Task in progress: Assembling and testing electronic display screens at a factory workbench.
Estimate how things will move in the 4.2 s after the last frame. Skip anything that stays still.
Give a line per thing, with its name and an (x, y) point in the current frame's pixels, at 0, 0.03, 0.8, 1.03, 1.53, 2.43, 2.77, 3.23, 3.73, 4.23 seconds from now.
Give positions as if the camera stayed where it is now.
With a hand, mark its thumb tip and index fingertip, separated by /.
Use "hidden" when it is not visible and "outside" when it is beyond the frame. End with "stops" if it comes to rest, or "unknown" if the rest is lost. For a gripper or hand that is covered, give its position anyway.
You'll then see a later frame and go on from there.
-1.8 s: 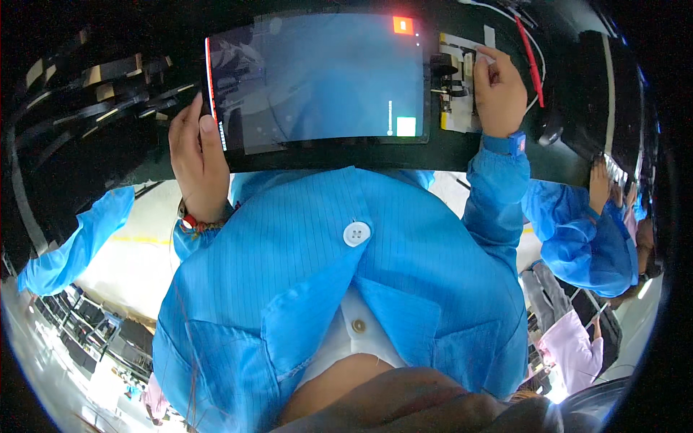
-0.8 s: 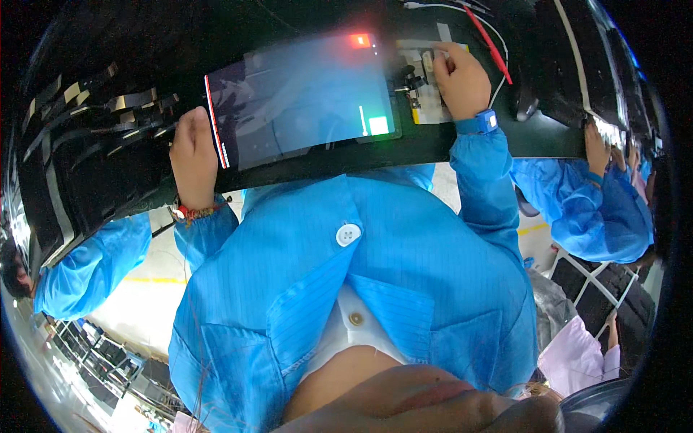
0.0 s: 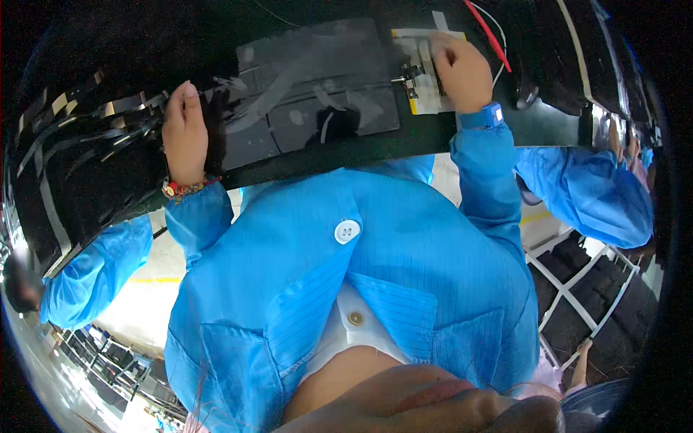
black display panel with flex cables: (303, 91) (304, 90) (307, 88) (308, 89) (307, 88) (312, 101) (313, 91) (306, 82) (293, 74) (297, 88)
red pen: (489, 35) (489, 35) (489, 35) (489, 35) (489, 35) (489, 35) (489, 35) (489, 35) (564, 39) (468, 99)
left hand: (189, 89)/(189, 84) (189, 89)/(188, 83) (196, 90)/(196, 86) (198, 88)/(198, 86) (198, 90)/(191, 84) (216, 115)/(189, 81) (195, 145)/(177, 148) (235, 151)/(242, 140) (384, 106)/(386, 70) (343, 133)/(340, 77)
right hand: (439, 47)/(436, 35) (438, 48)/(435, 34) (421, 65)/(428, 36) (417, 65)/(427, 36) (403, 61)/(416, 26) (404, 89)/(427, 39) (446, 80)/(487, 14) (479, 25)/outside (535, 49)/(523, 21) (389, 84)/(400, 87)

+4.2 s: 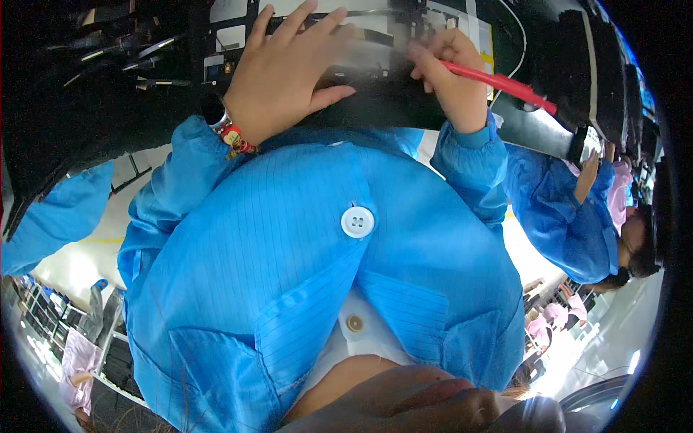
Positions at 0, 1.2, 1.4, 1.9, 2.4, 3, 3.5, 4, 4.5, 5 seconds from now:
black display panel with flex cables: (309, 27) outside outside hidden hidden hidden hidden hidden hidden hidden
black display panel with flex cables: hidden hidden hidden hidden hidden hidden hidden (146, 17) (317, 32) (318, 26)
red pen: (496, 82) (483, 15) (505, 31) (517, 33) (503, 7) stops
right hand: (410, 48)/(418, 55) outside outside (515, 28)/(512, 15) outside unknown

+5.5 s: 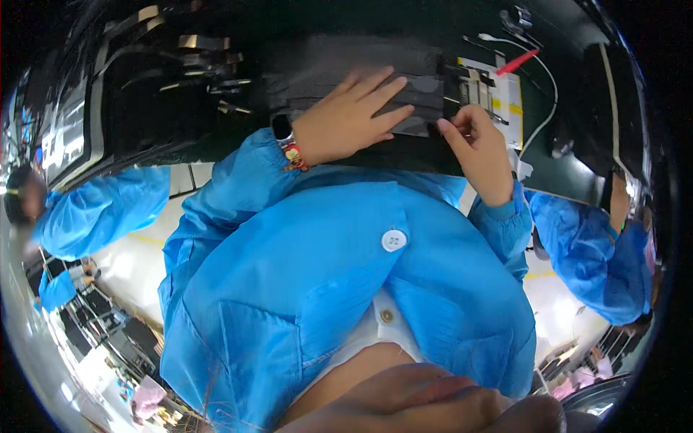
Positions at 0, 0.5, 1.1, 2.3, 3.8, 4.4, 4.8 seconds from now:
black display panel with flex cables: (355, 84) (345, 77) (363, 59) (363, 59) (362, 82) (360, 59) (360, 59)
left hand: (382, 134)/(407, 106) (356, 151)/(376, 105) (476, 110)/(477, 96) (451, 100)/(448, 90) (378, 31)/(373, 11) (462, 88)/(458, 72) (458, 84)/(449, 83)
right hand: (439, 123)/(454, 126) (441, 105)/(453, 100) (490, 102)/(477, 95) (472, 90)/(469, 85) (461, 70)/(462, 55) (477, 83)/(466, 69) (470, 82)/(466, 72)

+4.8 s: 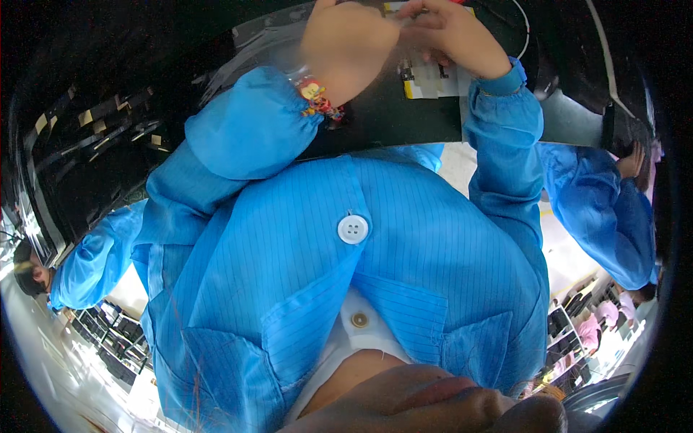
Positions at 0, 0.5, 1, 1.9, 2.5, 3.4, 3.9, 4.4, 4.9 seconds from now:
black display panel with flex cables: (273, 45) (273, 45) (273, 45) (273, 45) (273, 45) (273, 45) (273, 45) (273, 45) (277, 66)
left hand: (390, 37)/(379, 39) (383, 40)/(369, 43) (380, 43)/(366, 42) (382, 38)/(372, 39) (384, 32)/(377, 33) (386, 38)/(380, 38) (207, 115)/(191, 80) (203, 135)/(173, 113) (202, 105)/(177, 79)
right hand: (409, 29)/(402, 18) (409, 19)/(407, 21) (409, 20)/(406, 21) (409, 19)/(406, 20) (409, 18)/(406, 18) (411, 66)/(407, 45) (445, 28)/(439, 9) (452, 29)/(442, 8) (466, 24)/(459, 9)

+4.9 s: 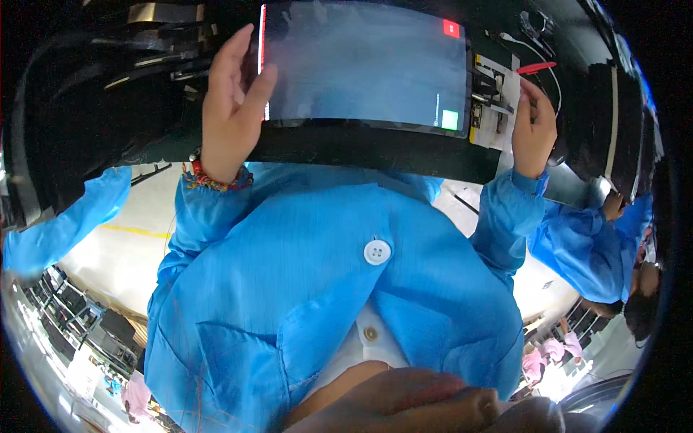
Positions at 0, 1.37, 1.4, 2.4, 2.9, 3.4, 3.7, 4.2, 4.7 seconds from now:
black display panel with flex cables: (363, 65) (365, 66) (366, 67) (361, 68) (366, 71) (368, 70) (368, 70) (374, 68) (404, 111)
red pen: (536, 67) (536, 67) (536, 67) (536, 67) (536, 67) (536, 67) (536, 67) (536, 67) (589, 104)
left hand: (277, 72)/(252, 28) (252, 49)/(242, 23) (253, 48)/(241, 22) (239, 44)/(241, 21) (227, 44)/(245, 22) unknown
right hand: (526, 97)/(525, 82) (507, 73)/(503, 64) (507, 72)/(503, 64) (507, 70)/(501, 61) (508, 77)/(503, 65) (494, 103)/(508, 76) (476, 97)/(496, 66) (543, 88)/(544, 60) (574, 81)/(578, 76)

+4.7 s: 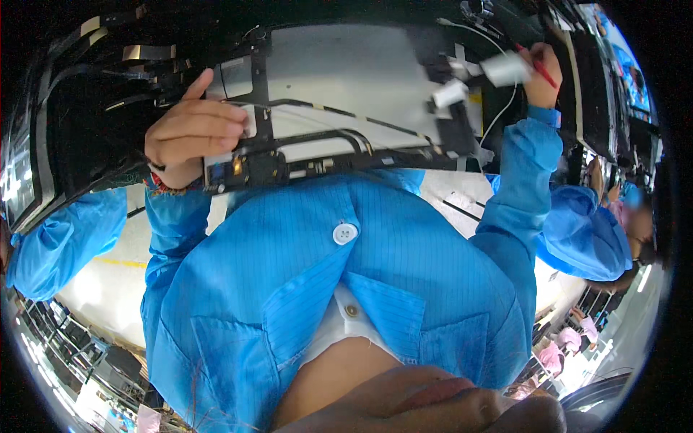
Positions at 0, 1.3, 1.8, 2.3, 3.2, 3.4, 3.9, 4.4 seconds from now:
black display panel with flex cables: (338, 106) (323, 60) outside outside hidden hidden hidden hidden
black display panel with flex cables: hidden hidden (24, 145) (24, 145) (25, 154) (22, 156) hidden outside
red pen: (538, 67) (500, 118) (531, 102) (520, 91) stops
left hand: (220, 140)/(230, 144) (320, 129)/(336, 95) (323, 19)/outside outside unknown
right hand: (526, 54)/(529, 49) (442, 82)/(458, 93) (516, 81)/(520, 76) outside (22, 170)/(81, 159) (20, 176)/(80, 158) unknown

